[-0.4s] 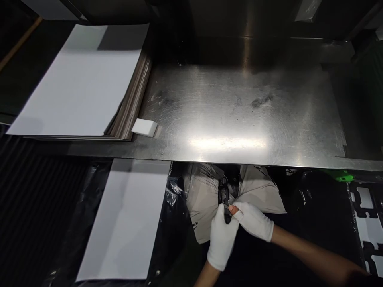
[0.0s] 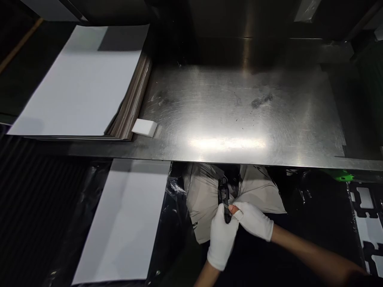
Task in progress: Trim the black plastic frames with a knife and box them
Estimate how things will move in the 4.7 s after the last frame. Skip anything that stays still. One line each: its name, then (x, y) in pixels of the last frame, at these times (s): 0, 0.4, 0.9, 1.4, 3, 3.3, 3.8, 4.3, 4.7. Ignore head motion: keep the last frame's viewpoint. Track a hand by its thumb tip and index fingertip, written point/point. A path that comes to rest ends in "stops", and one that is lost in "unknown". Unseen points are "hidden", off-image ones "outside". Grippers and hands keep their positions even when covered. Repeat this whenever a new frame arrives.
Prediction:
black plastic frame: (225, 200) (225, 198) (224, 197) (224, 198) (228, 206) (224, 204) (230, 202) (222, 208) (223, 208)
white-handled trimming knife: (235, 208) (234, 207) (234, 206) (234, 206) (240, 210) (249, 201) (247, 207) (243, 219) (243, 220)
left hand: (235, 212)/(232, 216) (235, 210)/(231, 214) (234, 210)/(231, 213) (234, 209)/(231, 214) (228, 210)/(233, 217) (222, 200)/(228, 213) (236, 216)/(237, 213) (240, 221)/(235, 220) (239, 221)/(233, 222)
right hand: (229, 206)/(234, 219) (229, 204)/(234, 217) (228, 203)/(234, 216) (228, 204)/(235, 216) (235, 204)/(243, 219) (246, 199)/(254, 214) (244, 207)/(251, 220) (244, 221)/(243, 222) (244, 221)/(243, 222)

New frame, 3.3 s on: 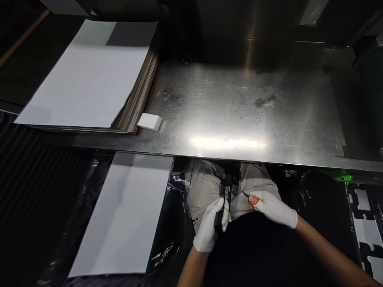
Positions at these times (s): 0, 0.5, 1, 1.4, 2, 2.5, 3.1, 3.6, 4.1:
black plastic frame: (224, 199) (230, 198) (222, 204) (223, 204) (222, 204) (223, 204) (202, 177) (239, 120) (242, 119)
white-handled trimming knife: (250, 197) (247, 203) (243, 216) (243, 217) (242, 217) (244, 213) (287, 180) (260, 147) (270, 133)
left hand: (223, 195)/(229, 209) (237, 211)/(237, 209) (239, 218)/(234, 217) (239, 217)/(233, 218) (238, 214)/(232, 221) (240, 213)/(232, 221) (182, 174)/(205, 208) (236, 108)/(240, 128) (242, 111)/(245, 130)
right hand: (246, 195)/(254, 210) (244, 203)/(251, 216) (244, 217)/(242, 219) (244, 217)/(243, 219) (242, 214)/(241, 223) (243, 213)/(247, 225) (285, 180)/(278, 187) (249, 143)/(248, 139) (257, 131)/(254, 131)

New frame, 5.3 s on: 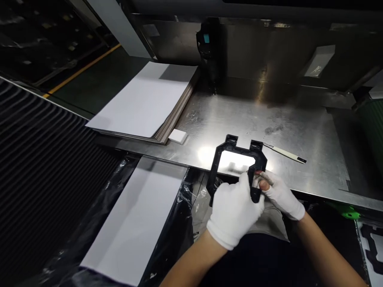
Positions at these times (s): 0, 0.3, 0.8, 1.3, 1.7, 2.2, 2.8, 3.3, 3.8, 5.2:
black plastic frame: (237, 171) (243, 178) (256, 190) (268, 202) (260, 197) (283, 216) (241, 196) (233, 194) (231, 200) (233, 205)
left hand: (257, 192)/(250, 179) (264, 205)/(252, 193) (273, 222)/(265, 202) (286, 247)/(273, 214) (277, 236)/(266, 219) (294, 278)/(287, 240) (204, 196)/(223, 220) (190, 190)/(206, 210) (186, 196)/(203, 216) (192, 206)/(207, 222)
right hand: (260, 176)/(249, 177) (254, 184)/(248, 184) (252, 188)/(248, 192) (239, 196)/(242, 199) (259, 198)/(253, 195) (271, 211)/(259, 202) (275, 193)/(260, 204) (269, 196)/(243, 188) (272, 197)/(252, 181) (265, 204)/(249, 193)

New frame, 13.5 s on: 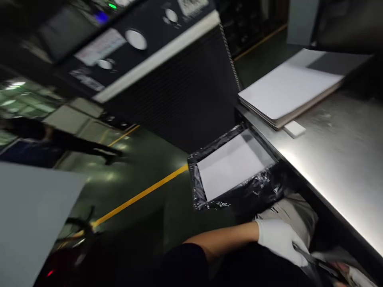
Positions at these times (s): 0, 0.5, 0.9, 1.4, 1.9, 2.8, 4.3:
black plastic frame: (320, 267) (308, 252) (300, 241) (292, 231) (294, 231) outside outside
white-handled trimming knife: hidden hidden hidden (301, 277) (298, 275) outside outside

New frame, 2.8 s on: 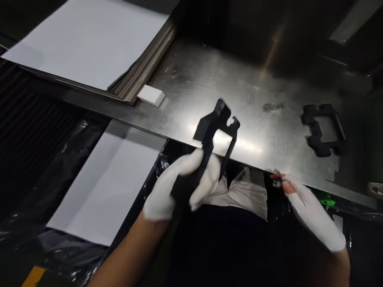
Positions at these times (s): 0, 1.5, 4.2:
black plastic frame: (211, 151) (220, 141) hidden
white-handled trimming knife: (280, 179) (272, 148) (270, 146)
left hand: (202, 152)/(214, 183) (210, 126)/(199, 155) unknown
right hand: (280, 182)/(271, 180) (255, 142)/(254, 132) (305, 144)/(313, 135)

